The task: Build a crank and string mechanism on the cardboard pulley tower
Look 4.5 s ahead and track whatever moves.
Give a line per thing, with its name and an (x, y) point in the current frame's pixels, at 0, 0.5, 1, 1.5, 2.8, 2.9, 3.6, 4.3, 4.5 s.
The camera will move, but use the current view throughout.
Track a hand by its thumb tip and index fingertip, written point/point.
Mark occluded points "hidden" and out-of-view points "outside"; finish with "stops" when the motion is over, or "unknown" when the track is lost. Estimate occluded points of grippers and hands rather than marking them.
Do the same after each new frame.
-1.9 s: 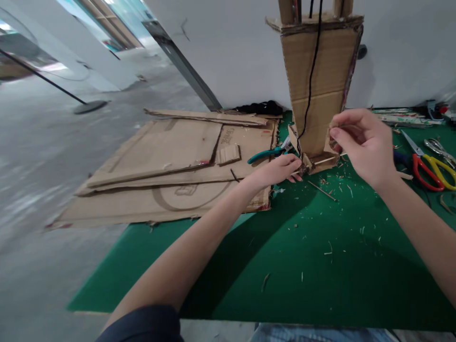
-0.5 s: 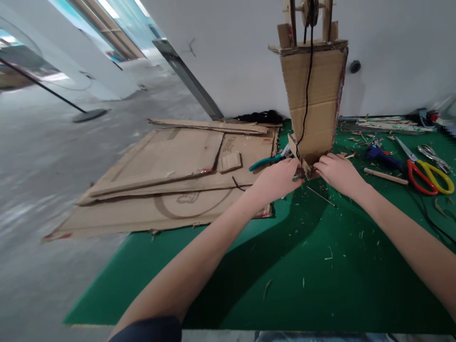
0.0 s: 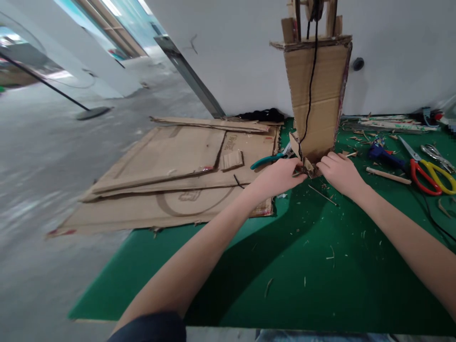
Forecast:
teal-handled pliers: (273, 159) (273, 159) (273, 159) (273, 159) (273, 159) (273, 159) (285, 156) (284, 160) (281, 155)
left hand: (306, 177)/(303, 169) (305, 169)/(303, 174) (305, 166)/(300, 177) (311, 178)/(304, 170) (304, 163)/(301, 174) (304, 163)/(300, 171) (289, 156)/(288, 157) (276, 161)/(274, 157) (270, 153)/(269, 152)
right hand: (323, 167)/(322, 170) (321, 168)/(318, 170) (321, 170)/(319, 171) (322, 170)/(321, 173) (351, 154)/(351, 159) (361, 147)/(361, 151) (361, 143)/(362, 145) (365, 145)/(359, 148) (363, 148)/(359, 151)

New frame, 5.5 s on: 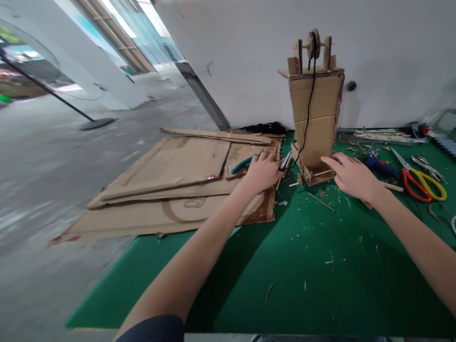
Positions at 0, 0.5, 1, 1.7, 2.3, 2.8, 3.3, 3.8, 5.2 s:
black string: (306, 133) (307, 141) (365, 146) (343, 166) (338, 153) (340, 146) (338, 149) (337, 149) (345, 152)
left hand: (282, 170)/(279, 167) (303, 168)/(297, 177) (349, 262)/(346, 260) (331, 128)/(330, 137) (346, 145)/(344, 161) (329, 171)/(329, 187) (307, 136)/(311, 137) (313, 98)/(320, 109) outside/(273, 42)
right hand: (339, 173)/(323, 159) (318, 161)/(309, 162) (361, 137)/(362, 132) (341, 173)/(344, 181) (352, 132)/(342, 143) (344, 119)/(339, 134) (331, 133)/(329, 145) (328, 135)/(328, 147) (336, 135)/(335, 147)

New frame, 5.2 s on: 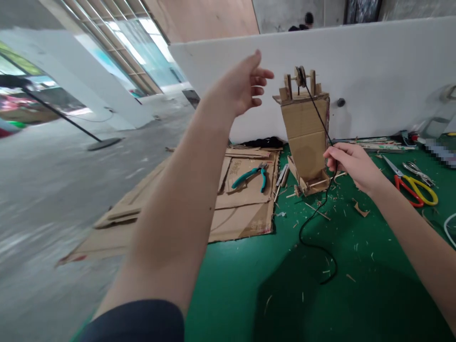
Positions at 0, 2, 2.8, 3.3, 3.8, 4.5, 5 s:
black string: (336, 163) (332, 172) (315, 157) (322, 157) (318, 170) stops
left hand: (241, 25)/(267, 74) (92, 52)/(178, 111) (320, 131)/(319, 144) (326, 169)/(328, 178) (328, 178)/(329, 190) (320, 176)/(320, 180) (315, 178)/(313, 183)
right hand: (326, 149)/(326, 159) (321, 159)/(321, 168) (319, 129)/(314, 140) (319, 92)/(318, 109) (315, 168)/(313, 177) (315, 168)/(307, 174) (314, 167)/(311, 173)

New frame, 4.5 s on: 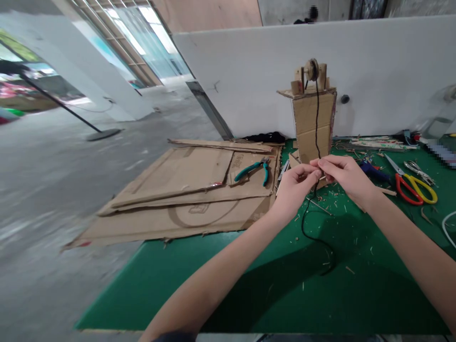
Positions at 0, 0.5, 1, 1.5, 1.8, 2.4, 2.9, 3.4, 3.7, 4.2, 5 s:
black string: (318, 166) (318, 164) (320, 161) (325, 160) (334, 159) (326, 167) (323, 169) (329, 175) (324, 176) (313, 172) (313, 169)
left hand: (323, 171)/(321, 175) (317, 173)/(315, 178) (302, 159)/(293, 167) (297, 155)/(288, 164) (301, 169)/(299, 173) (318, 173)/(319, 169) (317, 176)/(312, 180) (314, 180)/(306, 185) (318, 180)/(316, 184) (320, 173)/(316, 179) (315, 165)/(312, 168)
right hand: (317, 162)/(310, 168) (316, 161)/(313, 167) (319, 158)/(321, 165) (325, 153)/(324, 159) (325, 152)/(331, 161) (311, 170)/(321, 175) (317, 173)/(330, 179) (318, 185)/(325, 188) (317, 186)/(324, 188) (312, 191)/(318, 195) (314, 169)/(314, 175)

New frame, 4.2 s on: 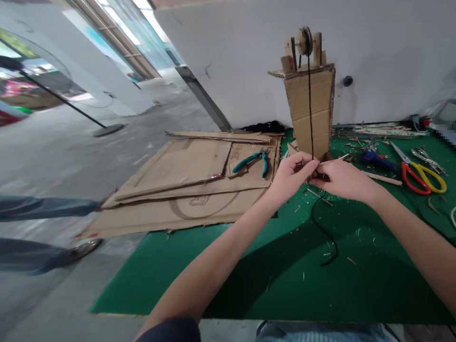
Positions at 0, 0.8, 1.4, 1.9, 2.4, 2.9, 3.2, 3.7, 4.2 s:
black string: (313, 161) (312, 158) (321, 158) (342, 142) (324, 149) (355, 127) (349, 129) (321, 149) (306, 144)
left hand: (319, 162)/(316, 169) (314, 153)/(311, 157) (326, 165)/(317, 172) (329, 184)/(326, 187) (323, 163)/(319, 159) (315, 155)/(315, 162) (309, 153)/(305, 160) (310, 155)/(305, 165) (301, 145)/(299, 155)
right hand: (312, 182)/(318, 186) (313, 157)/(313, 165) (315, 151)/(316, 157) (349, 113)/(348, 127) (323, 134)/(325, 146) (373, 105)/(368, 117) (365, 107)/(360, 119) (313, 155)/(327, 163) (361, 108)/(360, 121)

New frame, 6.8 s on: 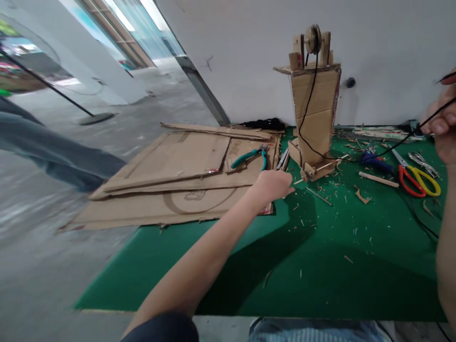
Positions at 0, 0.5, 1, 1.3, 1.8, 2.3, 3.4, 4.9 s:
black string: (376, 141) (358, 154) (357, 157) (348, 160) (340, 150) (334, 158) (311, 159) (311, 159)
slim silver utility knife: (283, 160) (283, 160) (283, 160) (283, 160) (285, 157) (286, 156) (279, 152) (265, 149)
left hand: (294, 189)/(286, 189) (219, 103)/(240, 124) unknown

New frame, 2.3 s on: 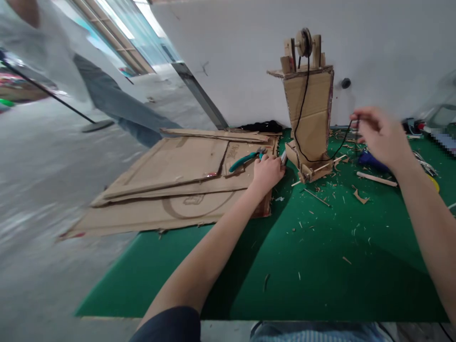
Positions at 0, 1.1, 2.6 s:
black string: (330, 159) (308, 160) (308, 160)
slim silver utility knife: (284, 158) (276, 154) (262, 151)
left hand: (284, 168)/(281, 166) (274, 159)/(269, 160) (274, 164)/(273, 162)
right hand: (359, 125)/(351, 115) (329, 166)/(326, 160) (330, 167)/(327, 159)

